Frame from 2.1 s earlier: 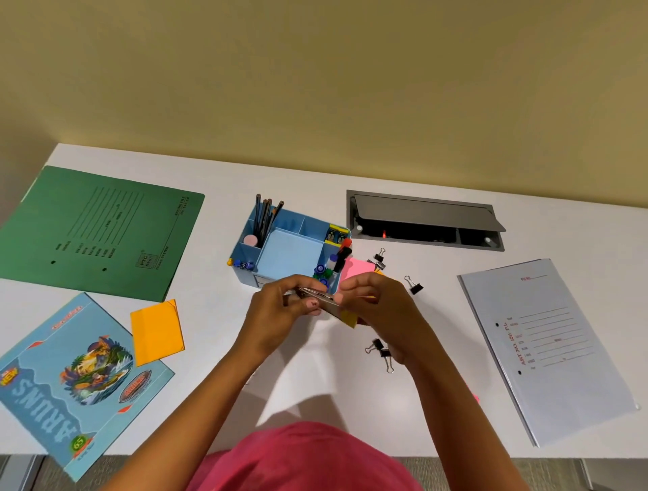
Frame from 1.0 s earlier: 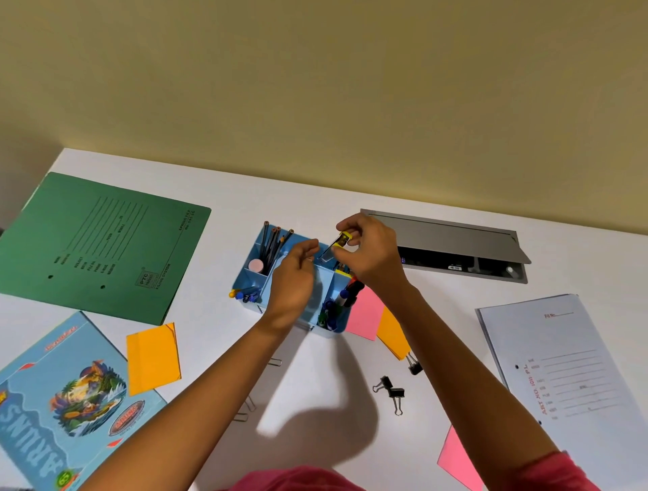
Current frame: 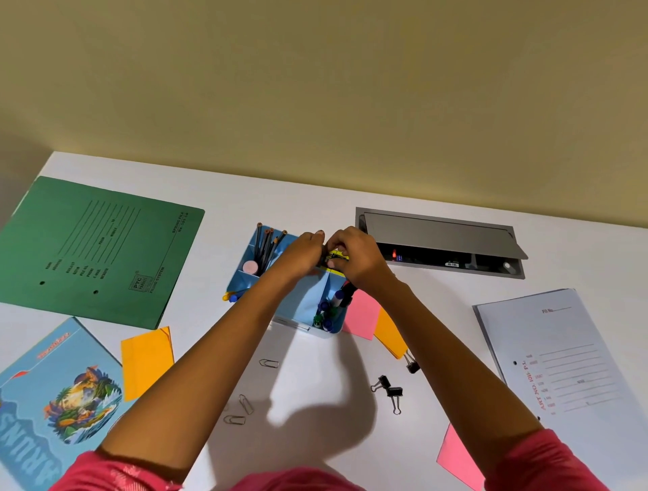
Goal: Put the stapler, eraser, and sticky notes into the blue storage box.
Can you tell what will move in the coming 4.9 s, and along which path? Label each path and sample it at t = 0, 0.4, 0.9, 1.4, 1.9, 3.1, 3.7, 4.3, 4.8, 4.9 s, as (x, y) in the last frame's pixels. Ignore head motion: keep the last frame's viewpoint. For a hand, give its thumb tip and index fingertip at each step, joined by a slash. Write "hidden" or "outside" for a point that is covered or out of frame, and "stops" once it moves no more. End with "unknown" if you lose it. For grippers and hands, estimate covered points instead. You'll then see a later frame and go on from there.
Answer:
yellow and metal stapler: (338, 255) (319, 304) stops
blue storage box: (295, 283) (295, 283) (293, 286) (288, 280) (282, 274) stops
pink sticky note pad: (459, 458) (459, 458) (459, 458) (459, 458) (459, 458) (461, 460) (422, 386) (313, 263) (321, 226) (321, 226)
left hand: (320, 235)/(327, 247) (309, 243)/(322, 245) (282, 314)/(292, 332) (264, 300)/(263, 309) (244, 266)/(236, 272) (280, 374)/(297, 379) (297, 349)/(315, 350) (302, 274)/(297, 261) (322, 277)/(313, 254) (321, 277)/(312, 255)
right hand: (333, 261)/(330, 249) (363, 253)/(355, 250) (367, 259)/(359, 253) (367, 273)/(360, 273) (337, 323)/(330, 328) (446, 475)/(459, 435) (424, 346)/(422, 338) (327, 227)/(325, 220) (321, 213)/(326, 216) (322, 220)/(328, 219)

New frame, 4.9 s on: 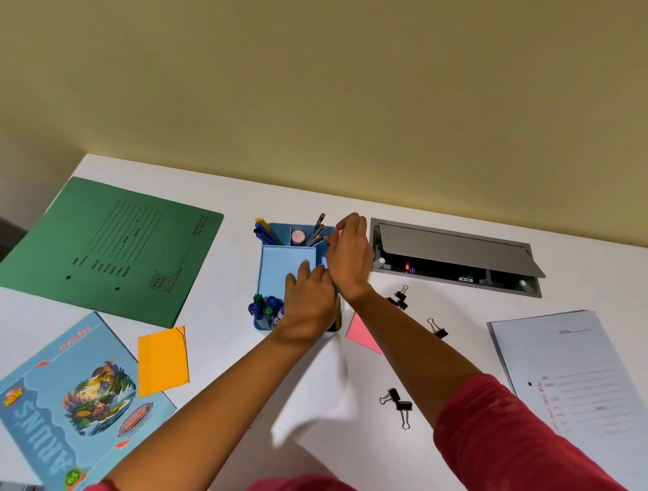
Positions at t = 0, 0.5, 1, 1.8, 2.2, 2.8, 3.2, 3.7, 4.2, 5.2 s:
pink sticky note pad: (338, 235) (334, 253) (334, 267) (334, 267) (334, 267) (334, 267) (334, 267) hidden hidden hidden
orange sticky note pad: (407, 358) (407, 358) (407, 358) (409, 339) (377, 330) (369, 301) (361, 265) (330, 260) stops
pink sticky note pad: (363, 332) (363, 332) (363, 332) (363, 332) (363, 332) (363, 332) (363, 332) (363, 332) (355, 323) (384, 283)
black binder clip: hidden hidden hidden hidden (353, 363) (348, 323) (345, 299) stops
left hand: (334, 285)/(326, 263) (334, 289)/(327, 264) (336, 288)/(339, 283) (362, 347)/(367, 343) (354, 317)/(353, 310) (348, 306)/(345, 314) (341, 315)/(345, 301) (333, 325)/(340, 310) (311, 325)/(319, 318) (295, 325)/(298, 303)
right hand: (338, 229)/(343, 228) (331, 249)/(339, 240) (383, 285)/(384, 279) (426, 342)/(426, 340) (384, 328)/(392, 330) (386, 311)/(388, 320) (385, 251)/(383, 251) (341, 240)/(343, 229) (354, 311)/(365, 296) (403, 272)/(405, 276)

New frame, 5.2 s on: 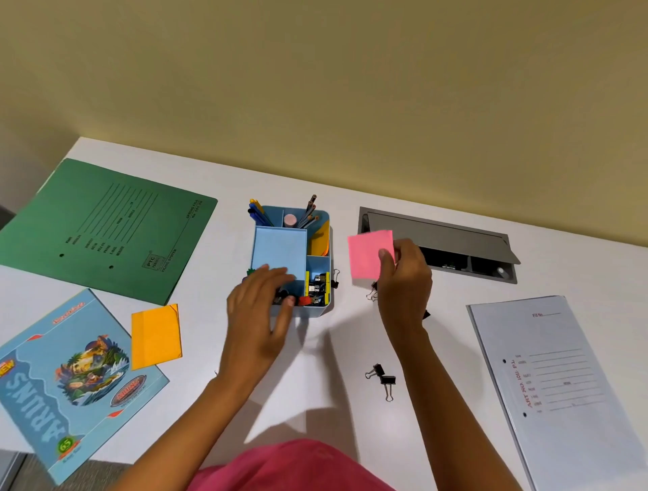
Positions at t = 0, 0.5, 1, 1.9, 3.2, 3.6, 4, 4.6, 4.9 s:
pink sticky note pad: (371, 255) (318, 232) (317, 237) (315, 241) (315, 241) hidden hidden hidden hidden
orange sticky note pad with crease: (156, 336) (150, 334) (149, 333) (152, 332) (334, 236) (304, 241) (288, 253) stops
left hand: (287, 295)/(290, 275) (184, 318)/(169, 304) (182, 325)/(173, 311) (165, 356)/(142, 360) (269, 294)/(260, 268) (264, 292)/(259, 266) (249, 277)/(246, 258) (244, 285)/(260, 277) (265, 306)/(276, 291)
right hand: (389, 249)/(390, 253) (326, 223)/(333, 216) (322, 240)/(336, 226) (344, 274)/(357, 269) (371, 225)/(373, 230) (329, 231)/(336, 228) (330, 239)/(344, 241) (334, 296)/(334, 299) (349, 285)/(347, 288)

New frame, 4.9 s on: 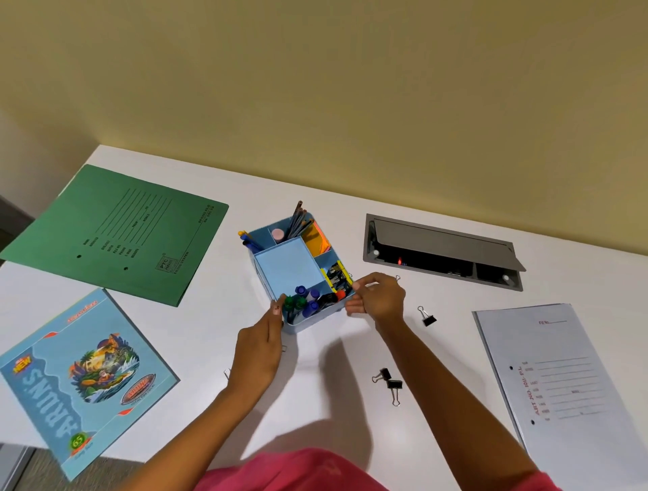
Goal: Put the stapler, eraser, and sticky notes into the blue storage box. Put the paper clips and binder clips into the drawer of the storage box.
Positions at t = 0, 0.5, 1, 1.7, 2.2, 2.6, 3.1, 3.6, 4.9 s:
clear plastic drawer: hidden (305, 314) (305, 314) (305, 314) (305, 314) (305, 314) (313, 337) (315, 355) (314, 353)
black binder clip: (395, 388) (395, 388) (395, 388) (395, 388) (395, 388) (395, 388) (395, 388) (395, 388) (300, 327)
bunch of markers: (308, 302) (308, 302) (308, 302) (350, 268) (351, 263) (350, 271) stops
left hand: (275, 306)/(285, 292) (318, 312)/(316, 293) (342, 298)/(340, 288) (316, 313)/(336, 318) (303, 332)/(315, 337) (286, 324)/(296, 323) (275, 329)/(281, 330) (285, 343)/(295, 352) (284, 346)/(296, 349)
right hand: (356, 289)/(355, 291) (363, 251)/(359, 253) (351, 237)/(351, 237) (339, 269)/(348, 258) (349, 262)/(367, 248) (320, 332)/(316, 322) (301, 341)/(304, 327) (333, 371)/(334, 360) (304, 331)/(300, 316)

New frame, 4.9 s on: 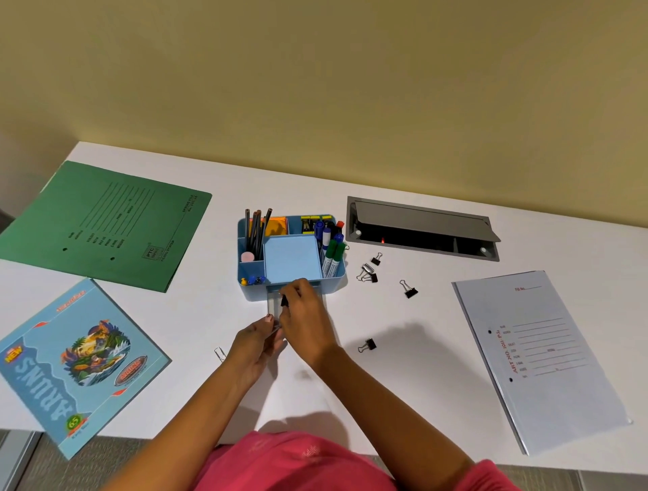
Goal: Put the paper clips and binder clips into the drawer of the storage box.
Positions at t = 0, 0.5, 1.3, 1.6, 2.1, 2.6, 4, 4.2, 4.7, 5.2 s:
black binder clip: (369, 345) (360, 335) (298, 307) (304, 311) stops
black binder clip: (410, 291) (410, 291) (410, 291) (410, 291) (407, 294) (313, 304) (305, 305) stops
black binder clip: (368, 269) (368, 269) (368, 269) (368, 269) (368, 269) (368, 269) (367, 285) (345, 285) (296, 292) (296, 292)
black binder clip: (372, 277) (372, 277) (372, 277) (372, 277) (372, 277) (372, 277) (372, 277) (369, 281) (365, 290) (362, 297)
right hand: (289, 303)/(284, 291) (365, 367)/(353, 338) (297, 315)/(297, 300) (352, 291)/(347, 283) (407, 300)/(409, 293) (315, 310)/(313, 296) (376, 287)/(369, 281) (356, 291)/(353, 285) (346, 302)/(335, 287) (361, 303)/(364, 299)

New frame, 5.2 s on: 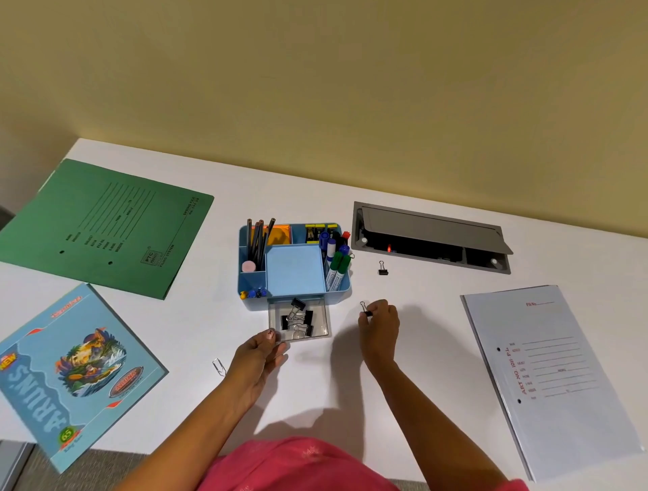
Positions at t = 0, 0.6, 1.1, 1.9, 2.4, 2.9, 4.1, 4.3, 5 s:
black binder clip: (367, 312) (301, 322) stops
black binder clip: hidden hidden (356, 257) (362, 291) (294, 320) stops
small black binder clip: (383, 270) (383, 270) (383, 270) (383, 270) (383, 270) (381, 271) (289, 321) (290, 321) (289, 335)
left hand: (273, 336)/(283, 340) (272, 335)/(283, 338) (273, 337)/(282, 338) (273, 337)/(283, 338) (273, 336)/(283, 339) (273, 336)/(284, 339) (272, 336)/(283, 339) (272, 337)/(283, 340) (256, 341)/(276, 349)
right hand: (365, 316)/(369, 312) (298, 323)/(296, 318) (363, 264)/(355, 251) (357, 297)/(366, 284) (314, 317)/(316, 305) (373, 271)/(379, 261) (297, 330)/(290, 324) (297, 329)/(290, 325) (333, 350)/(335, 337)

